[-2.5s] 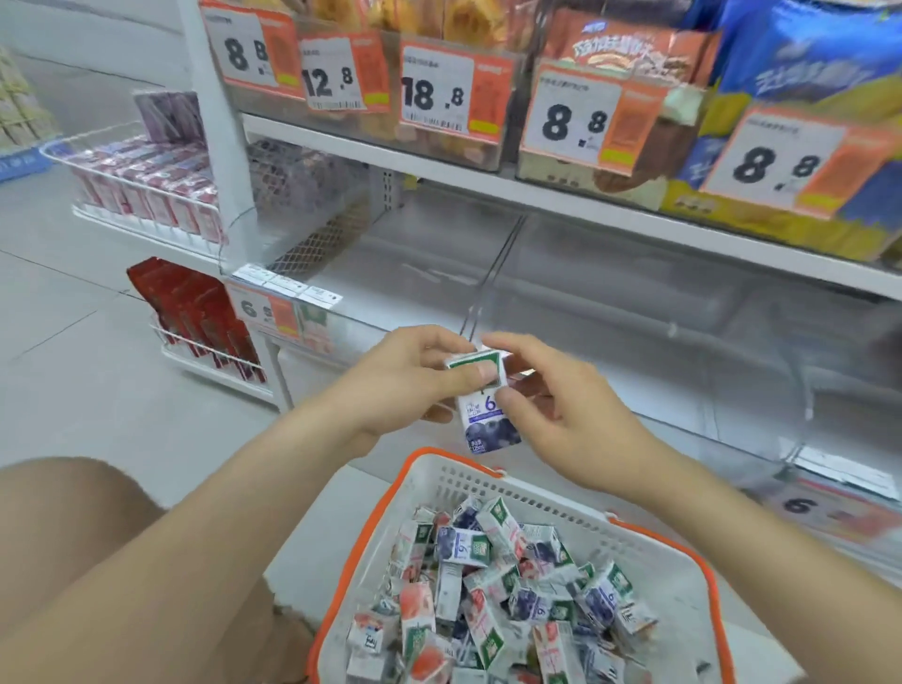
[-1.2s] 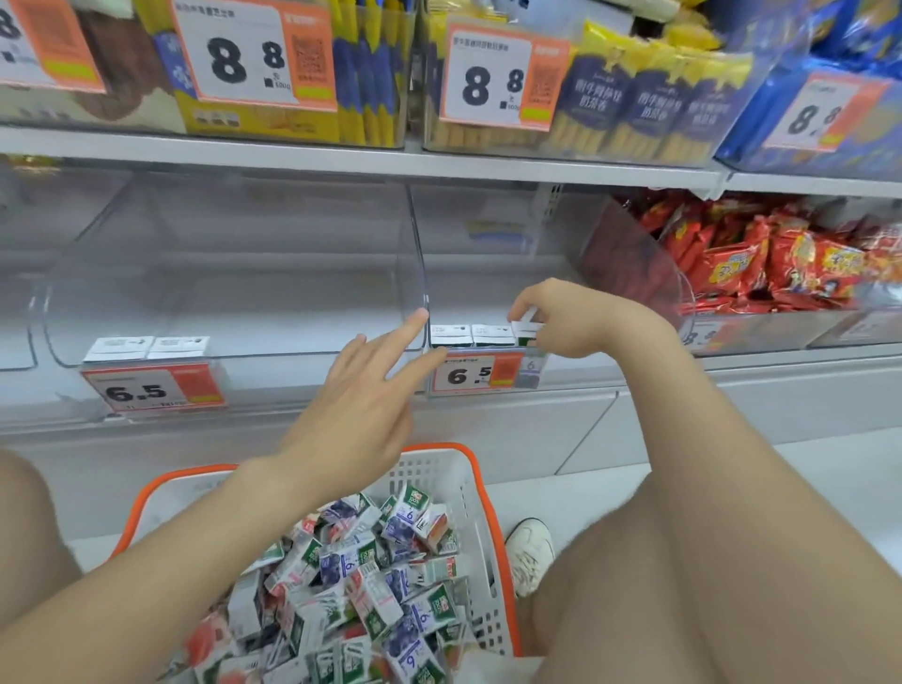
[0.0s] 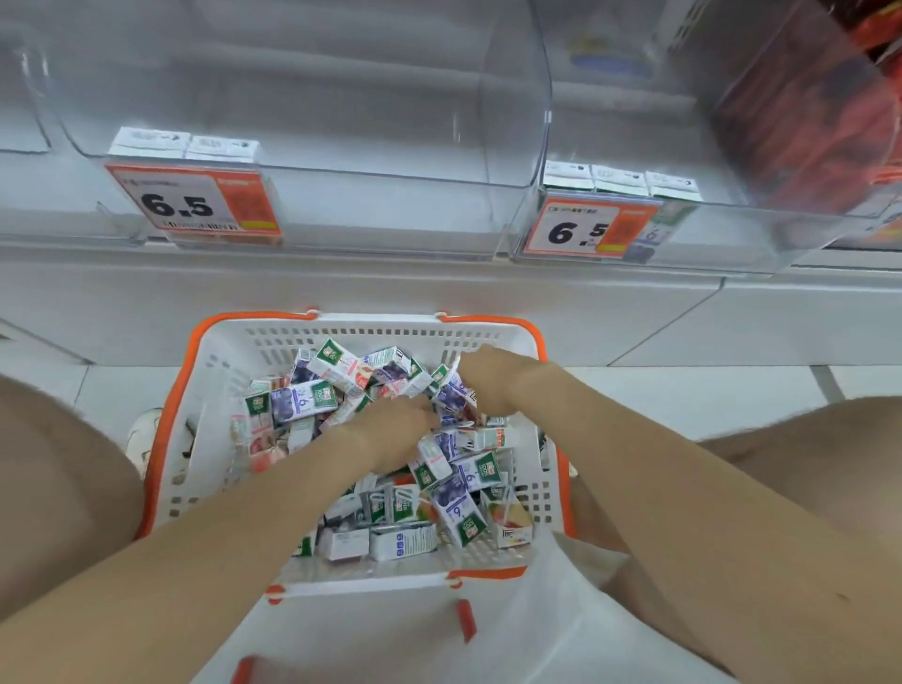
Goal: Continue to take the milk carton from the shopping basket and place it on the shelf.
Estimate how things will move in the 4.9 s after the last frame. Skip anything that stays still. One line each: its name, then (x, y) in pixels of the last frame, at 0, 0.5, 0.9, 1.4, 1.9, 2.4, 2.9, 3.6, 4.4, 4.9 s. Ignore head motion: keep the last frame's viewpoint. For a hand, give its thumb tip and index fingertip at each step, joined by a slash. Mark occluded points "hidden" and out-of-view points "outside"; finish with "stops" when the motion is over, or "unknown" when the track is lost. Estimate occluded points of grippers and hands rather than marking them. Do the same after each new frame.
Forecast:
pink peach drink carton: hidden hidden (386, 365) (278, 231) (221, 153) (173, 185) (190, 182) outside outside outside
orange fruit drink carton: hidden hidden (443, 342) (371, 178) (283, 113) (278, 134) (280, 187) stops
left hand: (404, 437)/(430, 426) (413, 463)/(418, 430) (387, 378)/(389, 367) (276, 236)/(262, 229) (226, 153)/(185, 136) (180, 189)/(125, 159) (170, 179)/(166, 154) outside (79, 314)/(77, 293) (245, 403)/(261, 393)
right hand: (492, 385)/(485, 391) (500, 398)/(476, 385) (436, 344)/(464, 361) (418, 164)/(444, 179) (302, 102)/(343, 68) (293, 143)/(284, 119) (173, 98)/(170, 74) outside outside (342, 360)/(327, 367)

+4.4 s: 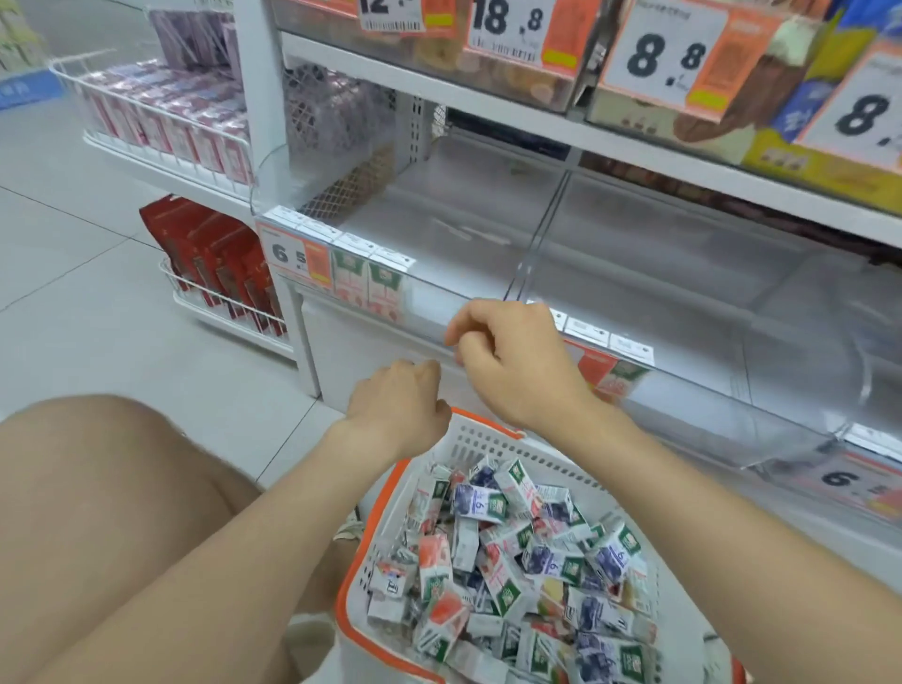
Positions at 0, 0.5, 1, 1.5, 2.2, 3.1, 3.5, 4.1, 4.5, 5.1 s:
purple grape drink carton: (481, 503) (481, 503) (488, 501) (492, 494) (515, 472) (413, 328) (429, 331) (650, 377) outside outside
pink peach drink carton: (519, 487) (519, 487) (538, 497) (558, 509) (582, 472) (439, 258) (423, 294) stops
left hand: (439, 398)/(431, 380) (466, 496)/(472, 490) (466, 524)/(473, 505) (467, 520)/(480, 489) (526, 482)/(522, 462) (405, 346)/(395, 310) (426, 339)/(411, 301) (658, 365)/(666, 342) (829, 434)/(830, 425) (828, 535)/(898, 473)
right hand: (479, 338)/(448, 345) (555, 493)/(534, 492) (541, 512)/(510, 467) (553, 514)/(568, 490) (597, 423)/(582, 437) (437, 266)/(456, 269) (461, 255)/(437, 246) (695, 331)/(673, 335) outside outside

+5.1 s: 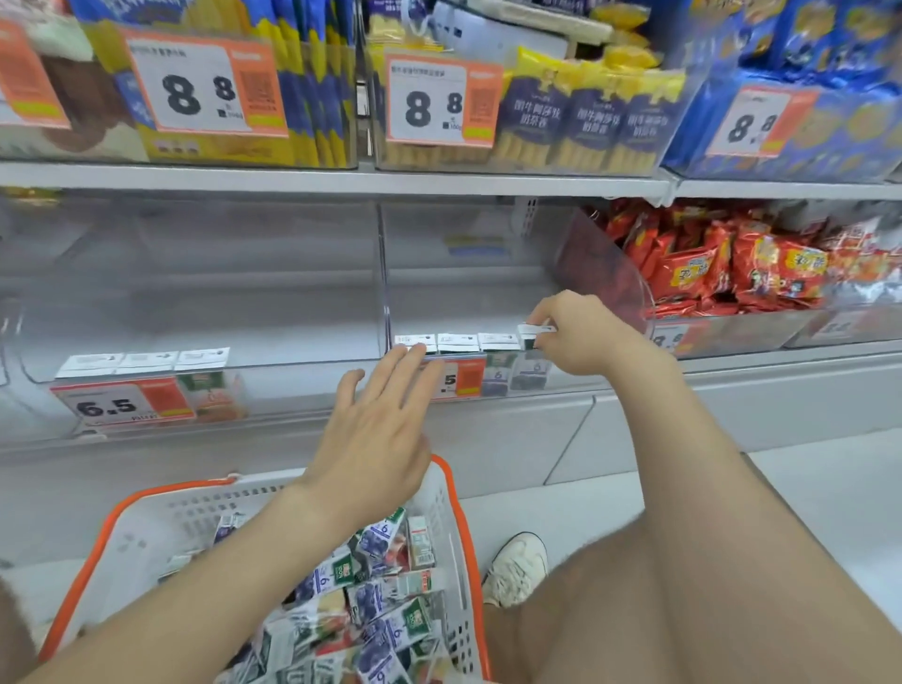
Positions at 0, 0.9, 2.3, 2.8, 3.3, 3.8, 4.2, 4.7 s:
pink peach drink carton: hidden hidden (274, 527) (258, 459) (424, 402) (457, 397) (483, 402) (468, 395)
purple grape drink carton: hidden hidden (338, 494) (317, 453) (533, 297) (577, 301) (574, 320) (567, 362)
left hand: (413, 437)/(434, 364) (301, 553)/(314, 562) (272, 502)/(265, 497) (240, 439)/(248, 426) (431, 413)/(419, 376) (459, 412)/(453, 374) (493, 411)/(480, 368) (478, 401)/(466, 363)
right hand: (551, 340)/(538, 335) (396, 535)/(397, 540) (339, 499)/(346, 490) (292, 439)/(300, 433) (542, 297)/(540, 268) (605, 295)/(591, 280) (601, 318)/(582, 301) (582, 335)/(573, 330)

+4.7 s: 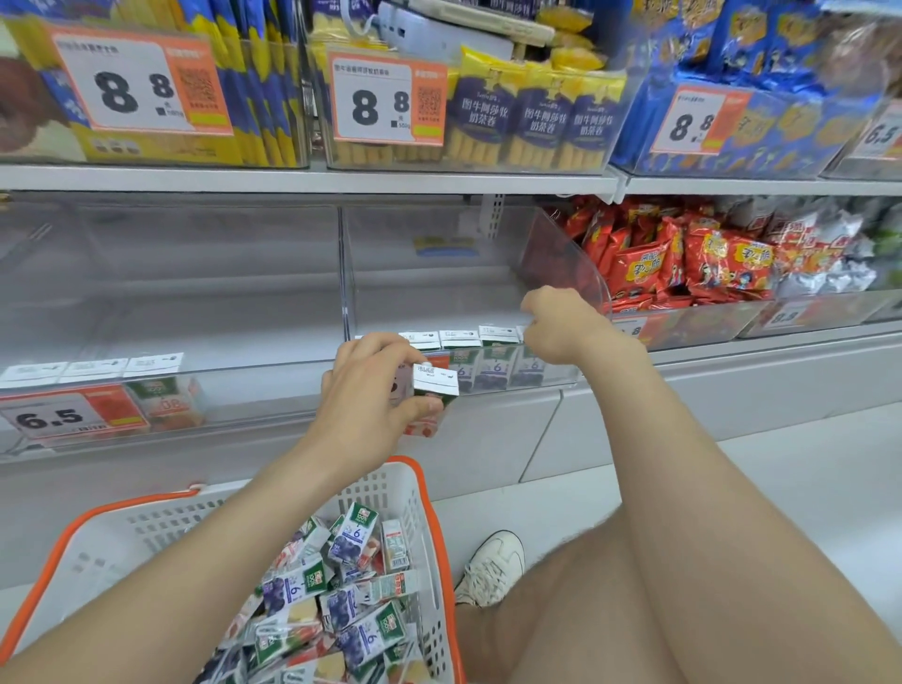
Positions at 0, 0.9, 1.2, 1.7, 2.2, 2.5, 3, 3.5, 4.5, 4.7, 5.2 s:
pink peach drink carton: (431, 394) (118, 370) outside outside outside stops
pink peach drink carton: hidden hidden hidden hidden hidden hidden hidden hidden (68, 526) (59, 508) (236, 399)
purple grape drink carton: hidden hidden hidden hidden hidden hidden hidden hidden (171, 485) (178, 467) (390, 292)
left hand: (439, 398)/(426, 360) (42, 320)/(80, 315) outside outside outside (22, 574)/(45, 531) (100, 679)/(145, 650) (141, 653)/(210, 605) (121, 505)/(91, 503) (133, 482)/(123, 439) (313, 411)/(286, 358)
right hand: (541, 331)/(534, 326) (81, 325)/(91, 310) outside outside outside (33, 528)/(34, 538) (281, 562)/(252, 561) (294, 597)/(266, 571) (165, 487)/(183, 448) (165, 435)/(195, 404) (396, 289)/(402, 262)

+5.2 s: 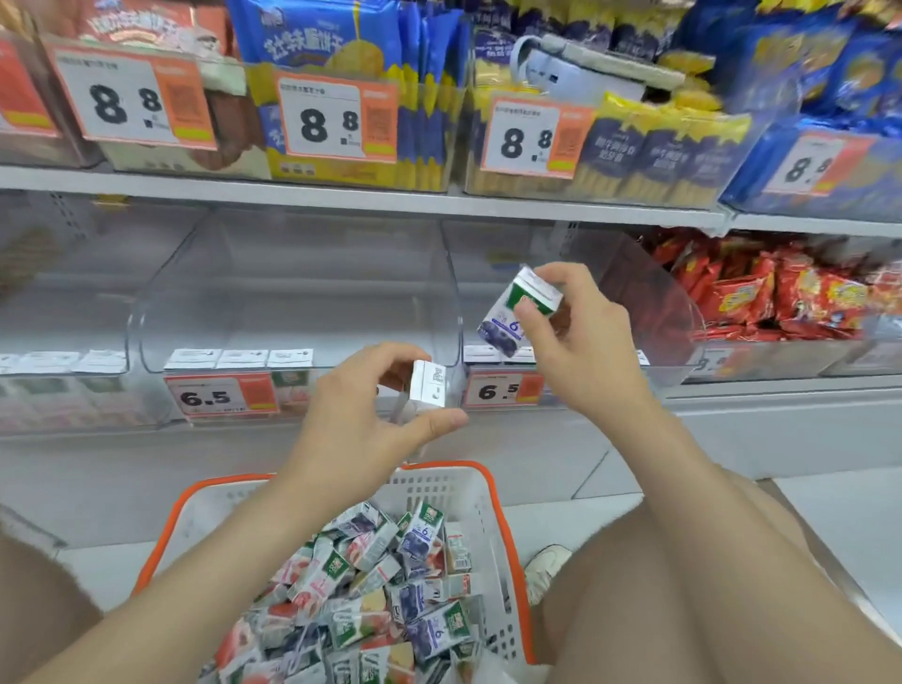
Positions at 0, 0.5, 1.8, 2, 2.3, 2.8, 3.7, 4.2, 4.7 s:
pink peach drink carton: (423, 399) (589, 404) (360, 393) (293, 365) (89, 330) outside outside stops
purple grape drink carton: (519, 310) (664, 328) (654, 372) stops
left hand: (463, 414)/(432, 364) (629, 435)/(595, 383) (366, 442)/(350, 402) (305, 404)/(285, 368) (102, 377)/(35, 332) outside (92, 492)/(89, 473) unknown
right hand: (527, 309)/(534, 285) (701, 348)/(678, 313) (384, 364)/(382, 359) (304, 353)/(303, 323) (104, 342)/(96, 287) outside (18, 432)/(20, 459) (313, 631)/(302, 643) (324, 666)/(291, 631)

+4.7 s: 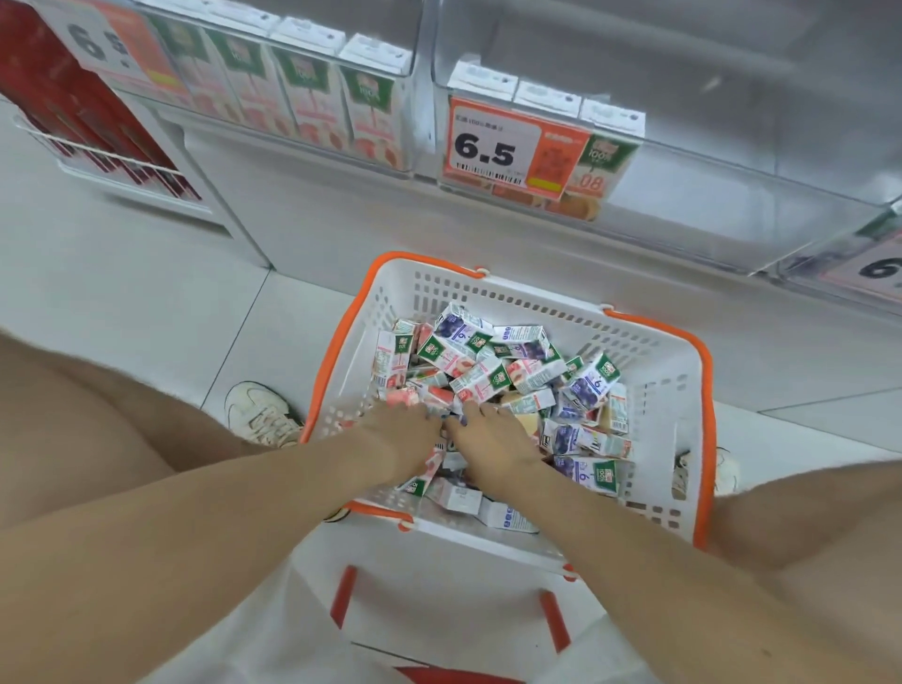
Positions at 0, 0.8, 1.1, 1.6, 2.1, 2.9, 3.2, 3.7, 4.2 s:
pink peach drink carton: (420, 472) (528, 308) (662, 235) (895, 180) (873, 159) (832, 101) outside outside outside
purple grape drink carton: hidden (619, 298) (821, 211) outside outside outside stops
left hand: (417, 453)/(427, 421) (517, 288)/(498, 281) (600, 245)/(612, 229) (811, 238)/(833, 179) (822, 189)/(795, 152) (743, 114)/(767, 97) (630, 0)/outside (205, 39)/outside (223, 132)/outside
right hand: (486, 461)/(461, 421) (624, 247)/(604, 228) (833, 138)/(827, 100) outside outside (874, 69)/(881, 61) outside outside outside/(198, 0)

